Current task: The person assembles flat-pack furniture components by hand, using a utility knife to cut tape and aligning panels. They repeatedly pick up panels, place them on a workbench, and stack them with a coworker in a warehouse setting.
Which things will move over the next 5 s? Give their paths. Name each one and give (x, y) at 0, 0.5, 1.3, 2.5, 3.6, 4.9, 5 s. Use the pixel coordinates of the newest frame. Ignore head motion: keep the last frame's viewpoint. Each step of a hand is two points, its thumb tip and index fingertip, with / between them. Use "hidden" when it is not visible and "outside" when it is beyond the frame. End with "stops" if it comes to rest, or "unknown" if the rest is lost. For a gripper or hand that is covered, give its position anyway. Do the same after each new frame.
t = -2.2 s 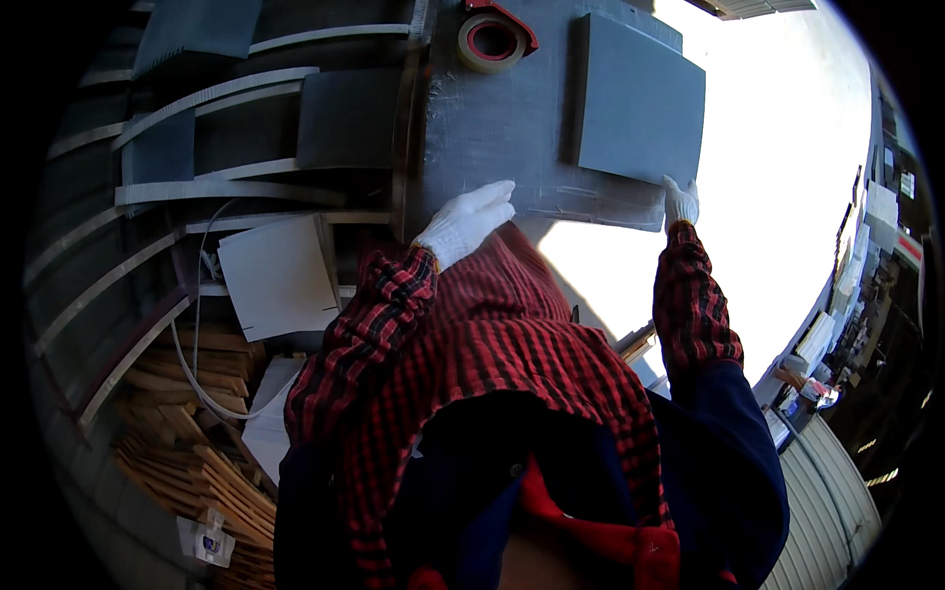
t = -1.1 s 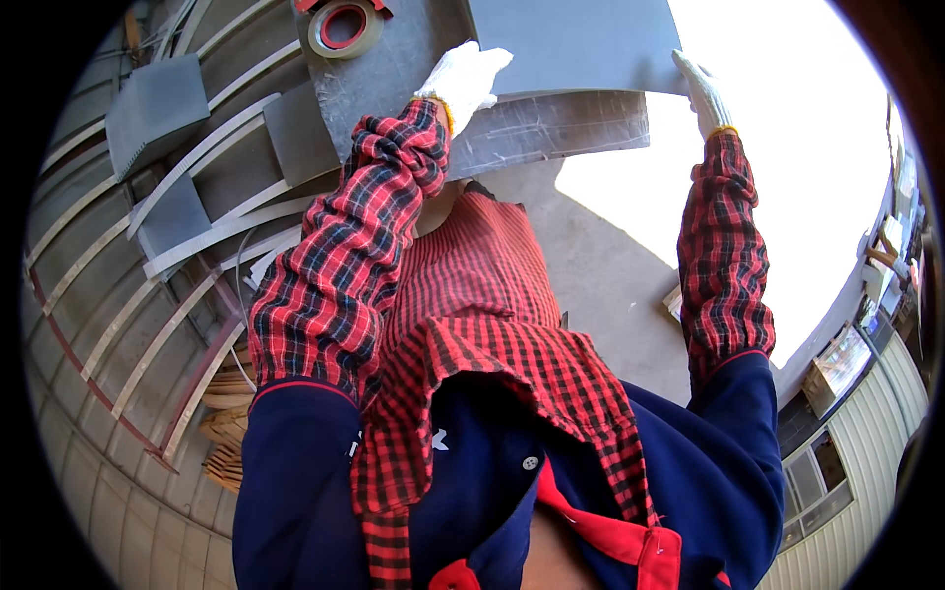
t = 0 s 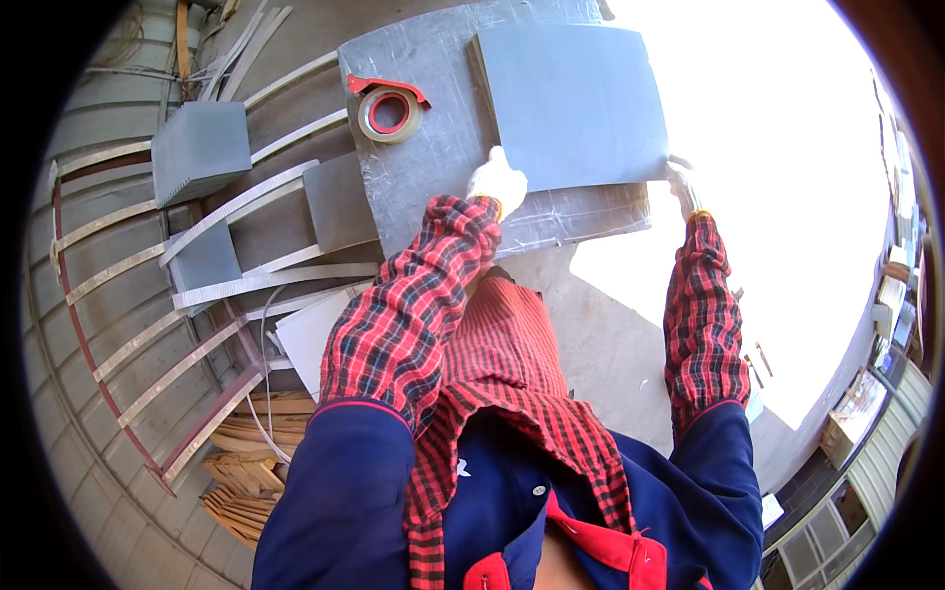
gray square tile: (573, 103) (576, 99) (577, 92) (547, 97) stops
wide white corrugated strip: (273, 279) (273, 279) (273, 279) (265, 291) (245, 345) (305, 558) (290, 545)
narrow white corrugated strip: (236, 204) (236, 204) (236, 204) (220, 222) (225, 338) (284, 564) (285, 546)
left hand: (514, 180)/(497, 166) (538, 215)/(496, 170) (538, 193)/(524, 144) (241, 299)/(241, 315) (223, 375)/(223, 338) (269, 588)/(258, 578) (257, 571)/(249, 560)
right hand: (662, 156)/(664, 146) (647, 136)/(675, 131) (655, 135)/(670, 136) (263, 218)/(257, 185) (290, 353)/(291, 341) (338, 352)/(336, 333) (341, 338)/(342, 319)

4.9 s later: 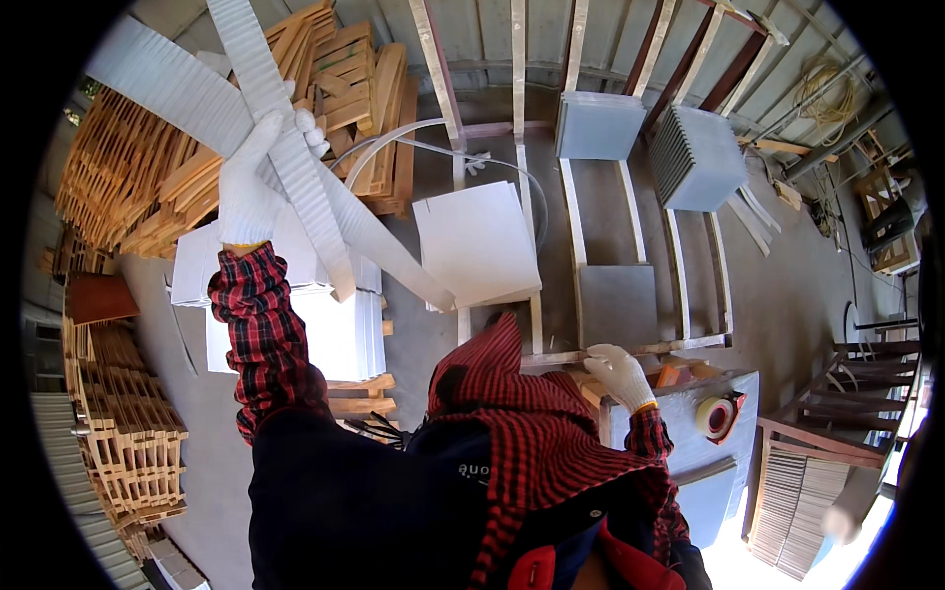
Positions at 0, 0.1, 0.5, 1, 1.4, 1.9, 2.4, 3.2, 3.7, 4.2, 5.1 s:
wide white corrugated strip: (281, 174) (295, 142) (301, 106) (340, 137) stops
narrow white corrugated strip: (288, 140) (305, 141) (336, 133) (371, 126) stops
gray square tile: (601, 130) (601, 130) (601, 130) (601, 130) (601, 130) (601, 130) (601, 130) (608, 129) (614, 134) (610, 154) (639, 272)
left hand: (276, 115)/(293, 90) (298, 86)/(313, 74) (328, 39)/(278, 31) (536, 270)/(537, 270) (505, 244)/(499, 238) (535, 248)/(529, 235) (583, 155)/(582, 135) (590, 128)/(594, 107) (592, 135)/(597, 120) (593, 151)/(586, 147) (620, 229)/(620, 228)
right hand: (590, 361)/(594, 351) (596, 364)/(600, 356) (619, 354)/(622, 356) (576, 372)/(577, 378) (579, 395)/(579, 393) (640, 399)/(661, 404) (631, 410)/(657, 423) (632, 424)/(654, 439) (629, 426)/(652, 441) (637, 409)/(658, 426) (638, 356)/(610, 346)

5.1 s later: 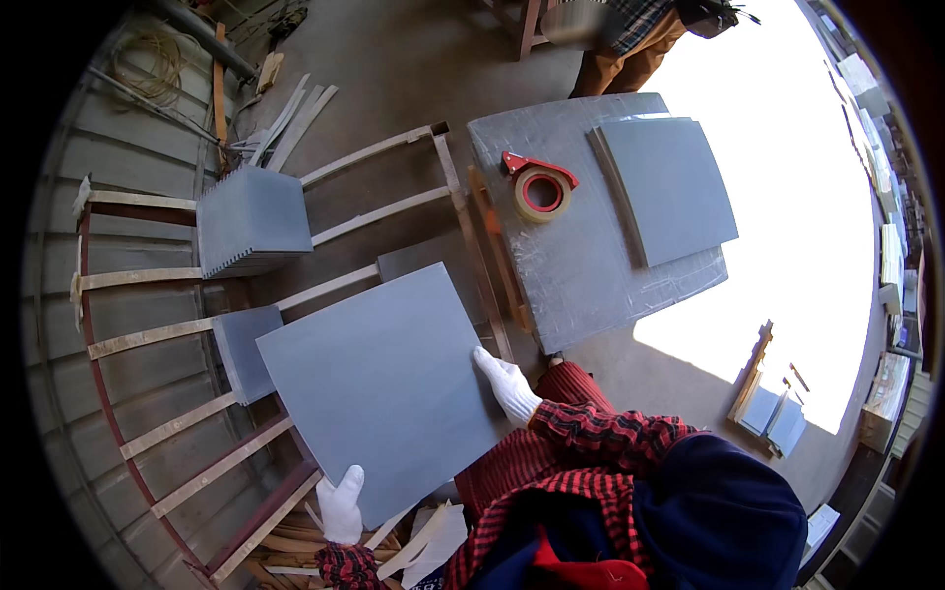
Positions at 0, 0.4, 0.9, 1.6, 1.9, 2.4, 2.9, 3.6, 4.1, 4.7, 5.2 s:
gray square tile: (387, 391) (541, 332) (540, 326) (539, 335) (540, 337) (548, 334) (556, 324) (554, 326) (560, 318) (561, 323) (564, 314)
left hand: (358, 470)/(354, 451) (512, 393)/(506, 390) (514, 369)/(501, 376) (509, 370)/(478, 382) (506, 375)/(482, 386) (517, 371)/(488, 384) (517, 380)/(494, 379) (496, 409)/(508, 392) (511, 403)/(509, 395) (513, 411)/(507, 406) (522, 397)/(514, 393)
right hand: (480, 351)/(476, 363) (624, 305)/(618, 324) (615, 327)/(622, 332) (587, 310)/(581, 275) (588, 312)/(581, 277) (588, 310)/(582, 275) (590, 306)/(583, 269) (589, 303)/(583, 268) (593, 300)/(587, 262) (594, 300)/(587, 268) (596, 287)/(586, 257)

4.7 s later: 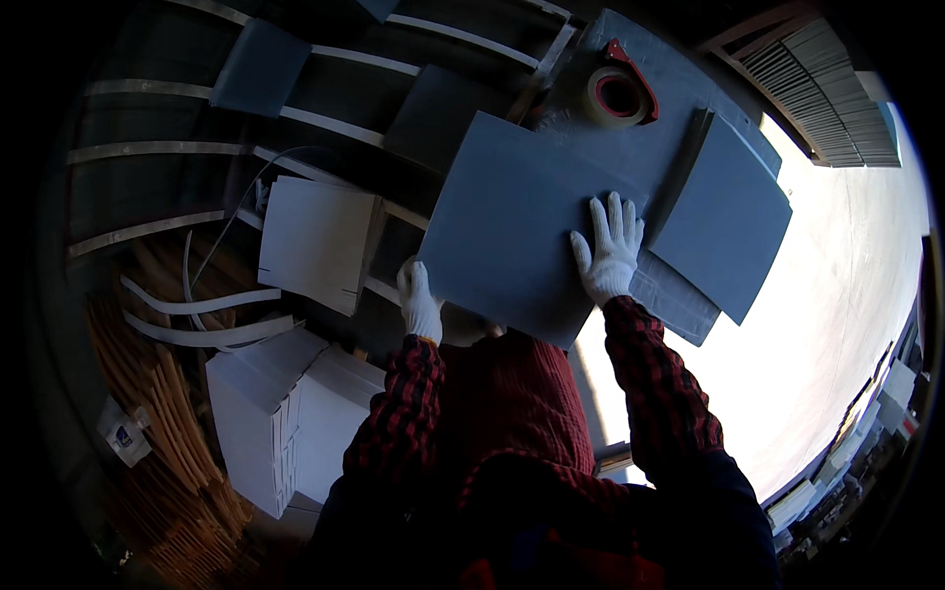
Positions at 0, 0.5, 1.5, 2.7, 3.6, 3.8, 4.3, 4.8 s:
gray square tile: (529, 229) (529, 229) (545, 216) (650, 230) (526, 215) (521, 217) (529, 210) (535, 231)
spare white knit glove: hidden hidden hidden (591, 268) (609, 319) (595, 340) (513, 253) (542, 114)
left hand: (415, 262)/(414, 257) (434, 258)/(431, 251) (393, 276)/(409, 259) (584, 298)/(584, 287) (620, 301)/(621, 296) (576, 356)/(578, 348) (509, 303)/(495, 264) (540, 127)/(512, 92)
right hand: (577, 235)/(598, 202) (589, 226)/(606, 193) (594, 219)/(616, 186) (629, 217)/(642, 179) (584, 230)/(602, 195) stops

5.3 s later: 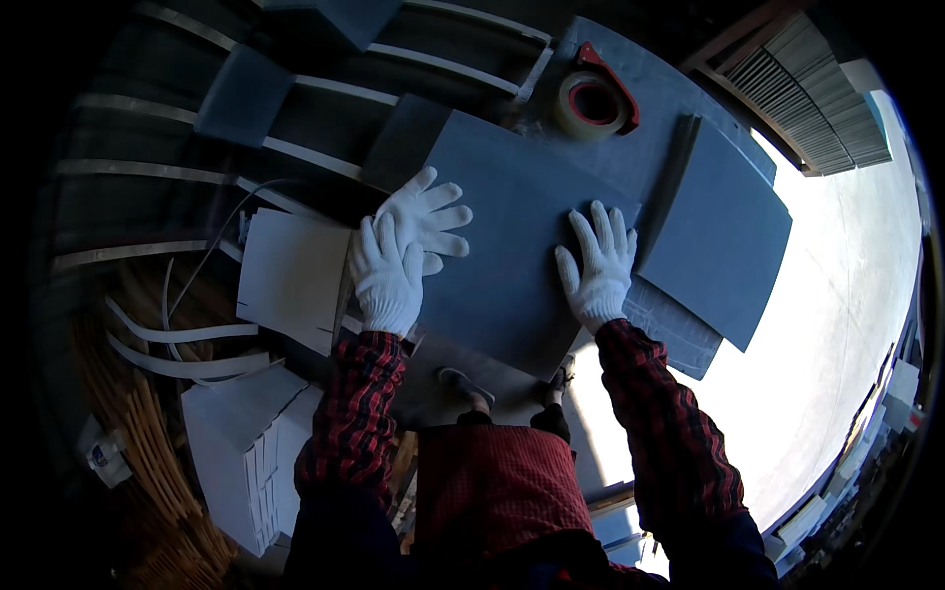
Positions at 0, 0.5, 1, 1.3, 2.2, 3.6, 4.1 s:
spare white knit glove: (422, 220) (524, 307) (486, 183) (439, 323) (510, 289) (594, 251) (544, 390)
left hand: (415, 247)/(383, 217) (517, 332)/(488, 292) (471, 201)/(452, 158) (437, 349)/(404, 315) (436, 269)/(398, 236) (417, 269)/(406, 274) (419, 267)/(411, 270)
right hand: (565, 250)/(579, 216) (566, 248)/(576, 214) (571, 245)/(578, 212) (568, 244)/(577, 211) (572, 244)/(573, 213) (564, 272)/(579, 242) (549, 422)/(539, 406)

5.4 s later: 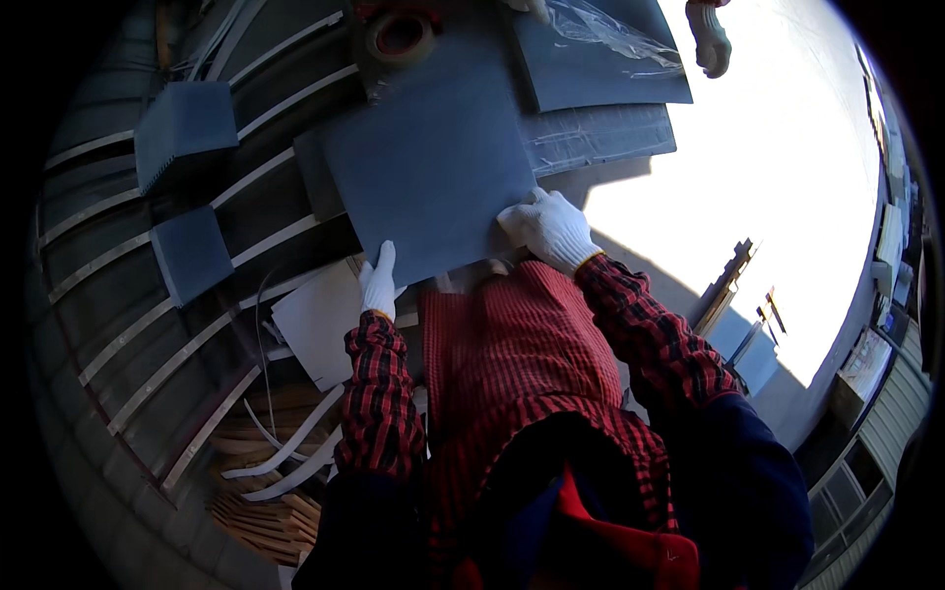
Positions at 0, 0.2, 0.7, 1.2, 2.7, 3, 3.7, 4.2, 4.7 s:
gray square tile: (428, 174) (439, 173) (427, 185) (434, 183) (460, 260) (461, 268) (517, 316) (650, 305) (785, 250)
spare white knit glove: (521, 224) (585, 242) hidden hidden hidden hidden hidden hidden hidden
left hand: (389, 237)/(387, 245) (389, 238)/(387, 245) (381, 253)/(381, 259) (360, 197)/(364, 207) (327, 296)/(353, 275) (349, 310)/(386, 285) (390, 355)/(413, 315) (522, 330)/(545, 302) (736, 280)/(726, 231)
right hand: (524, 216)/(523, 207) (585, 234)/(575, 232) (598, 174)/(588, 172) (542, 172)/(521, 194) (615, 197)/(547, 191) (565, 261)/(501, 246) (586, 352)/(555, 319) (706, 361)/(682, 338) (803, 321)/(789, 295)

